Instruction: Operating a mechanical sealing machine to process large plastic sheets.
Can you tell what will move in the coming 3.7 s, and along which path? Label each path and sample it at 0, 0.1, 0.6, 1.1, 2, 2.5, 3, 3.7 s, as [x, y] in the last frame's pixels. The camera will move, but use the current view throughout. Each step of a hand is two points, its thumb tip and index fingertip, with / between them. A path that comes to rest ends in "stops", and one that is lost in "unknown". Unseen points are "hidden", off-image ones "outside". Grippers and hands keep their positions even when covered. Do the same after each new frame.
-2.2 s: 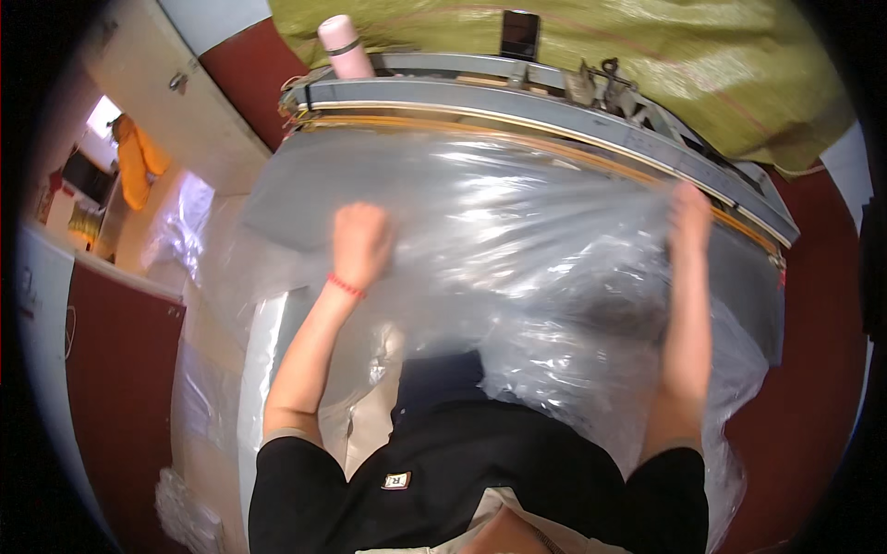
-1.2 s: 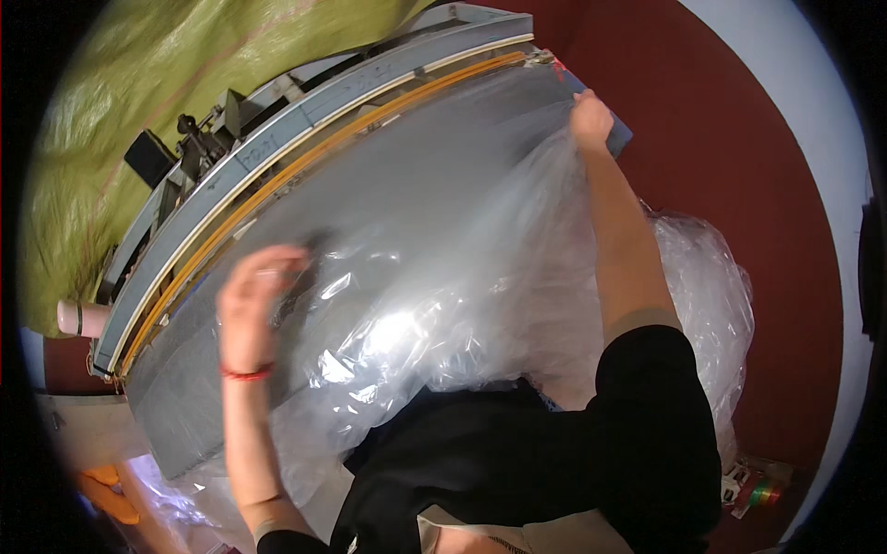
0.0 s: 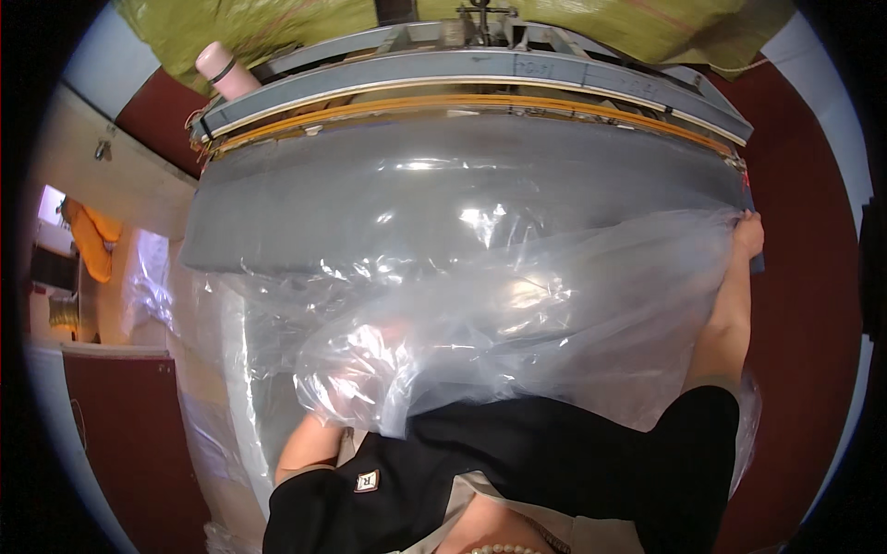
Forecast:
large clear plastic sheet: [513, 319] [490, 299] [426, 240] [471, 264] [489, 277] [510, 217] [509, 215] [410, 239]
left hand: [334, 311]/[346, 299] [236, 280]/[255, 260] [132, 169]/[115, 160] [288, 217]/[289, 194] [323, 185]/[320, 181] [262, 137]/[264, 146] [271, 128]/[269, 136] [229, 173]/[222, 172]
right hand: [749, 209]/[751, 217] [757, 219]/[761, 227] [753, 214]/[756, 222] [755, 217]/[758, 225] [797, 252]/[794, 248] [723, 151]/[722, 154] [738, 158]/[737, 161] [438, 137]/[446, 133]

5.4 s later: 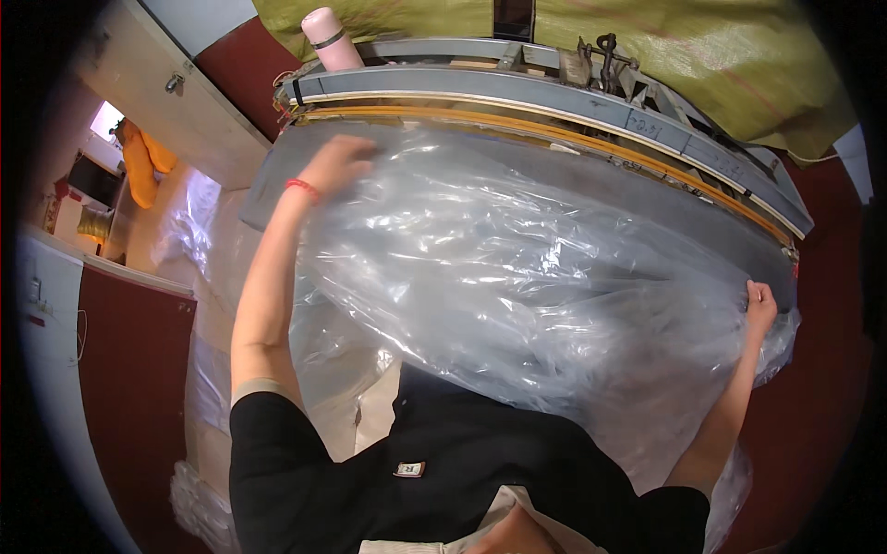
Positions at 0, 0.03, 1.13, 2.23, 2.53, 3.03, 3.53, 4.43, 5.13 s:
large clear plastic sheet: [527, 277] [527, 276] [547, 287] [546, 262] [546, 271] [546, 316] [502, 311] [517, 265] [549, 294]
left hand: [360, 160]/[361, 145] [375, 165]/[380, 147] [425, 132]/[420, 130] [341, 116]/[339, 115] [359, 136]/[346, 126] [440, 177]/[468, 161] [448, 229]/[448, 207] [263, 210]/[248, 201] [304, 151]/[288, 143]
right hand: [753, 283]/[755, 289] [753, 282]/[756, 289] [773, 292]/[769, 296] [748, 205]/[744, 210] [761, 266]/[753, 281] [703, 294]/[706, 294] [561, 151]/[546, 159] [786, 307]/[787, 316] [786, 298]/[787, 306]

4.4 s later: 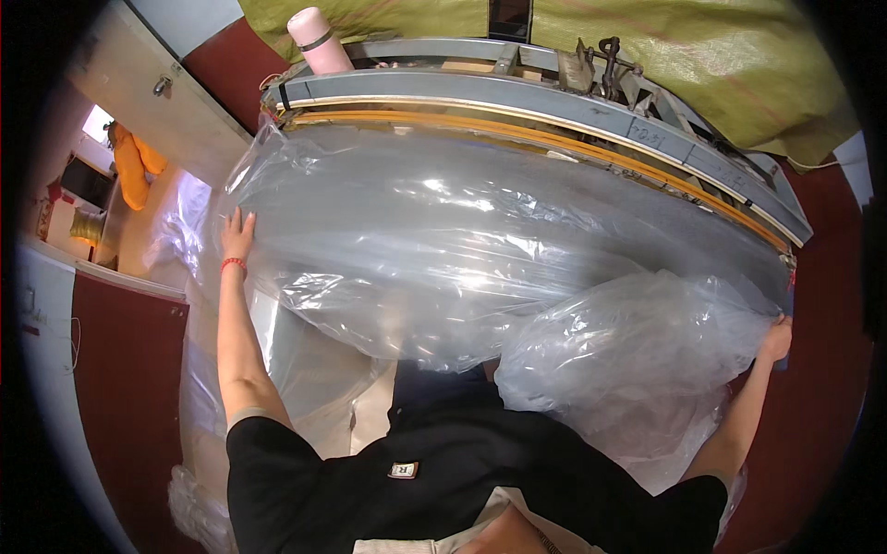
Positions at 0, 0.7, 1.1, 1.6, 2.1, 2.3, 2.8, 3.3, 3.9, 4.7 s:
large clear plastic sheet: [513, 277] [545, 307] [572, 325] [605, 355] [593, 363] [571, 356] [542, 309] [546, 319] [616, 348] [591, 299]
left hand: [252, 217]/[237, 208] [292, 158]/[276, 149] [520, 371]/[520, 337] [531, 355]/[523, 349] [435, 344]/[445, 328] [303, 309]/[326, 281] [272, 176]/[282, 148] [384, 220]/[375, 213] [384, 191]/[382, 192] [333, 134]/[333, 144]
right hand: [783, 313]/[784, 322] [783, 305]/[783, 312] [785, 311]/[785, 319] [787, 310]/[786, 318] [788, 311]/[787, 317] [783, 308]/[782, 313] [786, 313]/[785, 320] [782, 319]/[780, 324] [811, 336]/[811, 327] [772, 257]/[771, 266]

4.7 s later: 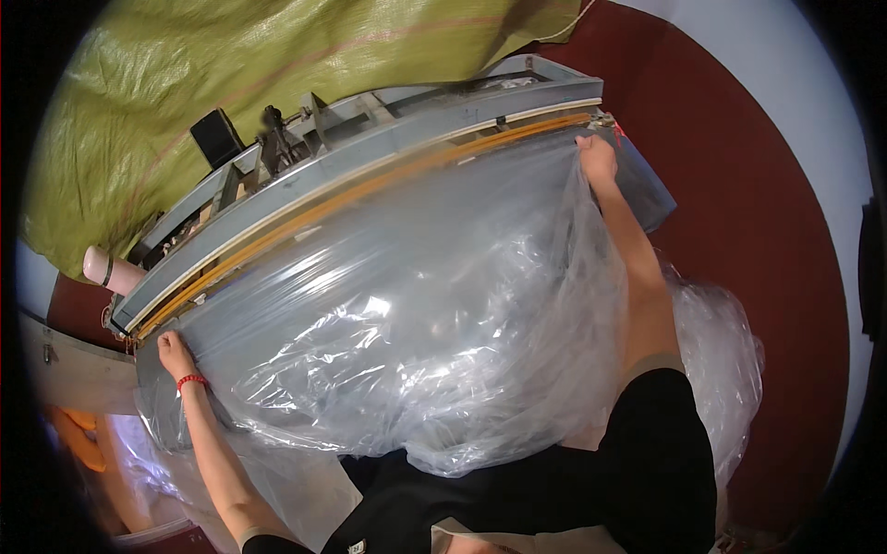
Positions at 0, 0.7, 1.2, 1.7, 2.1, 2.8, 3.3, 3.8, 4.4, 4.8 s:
large clear plastic sheet: [423, 319] [400, 312] [351, 344] [389, 347] [396, 365] [369, 358] [420, 332] [391, 358] [383, 315] [387, 313]
left hand: [168, 329]/[174, 336] [159, 319]/[166, 319] [145, 358]/[141, 359] [213, 420]/[196, 406] [258, 452]/[268, 447] [195, 388]/[174, 380] [204, 407]/[185, 380] [203, 367]/[198, 356] [169, 304]/[175, 307] [163, 311]/[168, 311]
right hand: [581, 136]/[588, 143] [587, 120]/[590, 122] [342, 168]/[349, 157] [513, 195]/[521, 195] [582, 189]/[591, 195] [580, 191]/[591, 194] [595, 196]/[606, 204] [605, 190]/[609, 198] [546, 125]/[546, 130] [551, 118]/[555, 122]

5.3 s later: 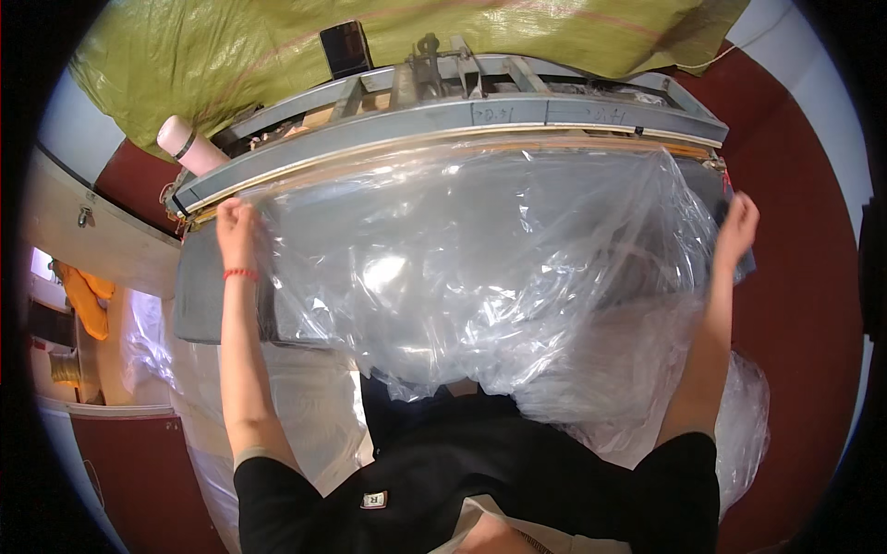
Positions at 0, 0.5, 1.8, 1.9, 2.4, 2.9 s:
large clear plastic sheet: [485, 277] [565, 304] [622, 357] stops
large clear plastic sheet: hidden hidden [266, 389] [263, 390] [260, 432] [269, 422]
left hand: [246, 204]/[242, 204] [442, 375]/[448, 362] [238, 381]/[237, 375] [243, 396]/[243, 394] [323, 404]/[320, 405] [380, 386]/[355, 365]
right hand: [738, 199]/[741, 195] [710, 406]/[716, 407] [729, 231]/[745, 219] [689, 201]/[700, 178] [379, 380]/[353, 355] [426, 355]/[424, 360]

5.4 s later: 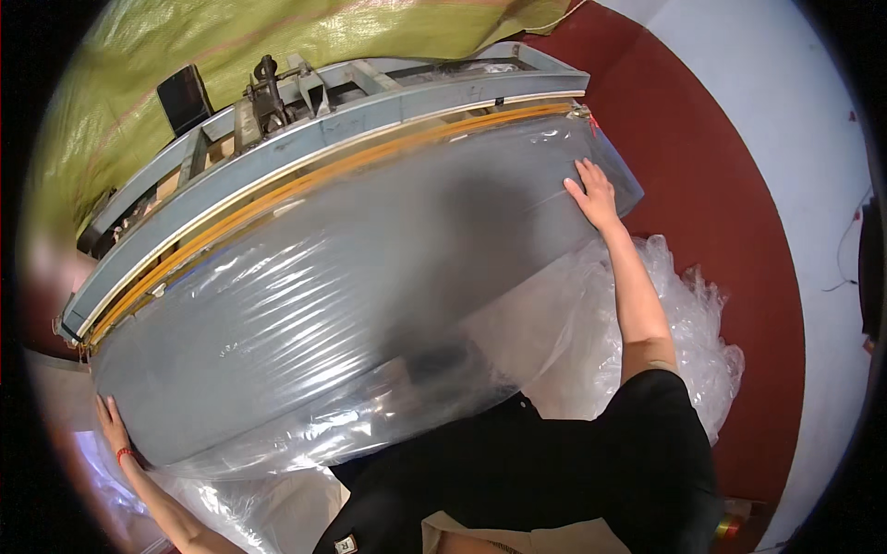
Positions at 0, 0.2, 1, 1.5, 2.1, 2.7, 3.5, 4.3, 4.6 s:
large clear plastic sheet: [353, 312] [332, 326] [293, 384] [271, 446] [298, 475] [431, 307] [428, 304] [430, 297] [421, 301]
left hand: [111, 398]/[98, 390] [96, 432]/[95, 435] outside outside [70, 391]/[61, 375] [167, 327]/[171, 338] [193, 349]/[193, 359] [209, 369]/[202, 371] [195, 366]/[193, 371]
right hand: [568, 185]/[581, 163] [556, 188]/[570, 164] [488, 120]/[490, 98] [457, 131]/[449, 117] [422, 470]/[398, 456] [669, 251]/[674, 256] [571, 176]/[581, 171] [573, 165]/[588, 163] [568, 162]/[579, 161]

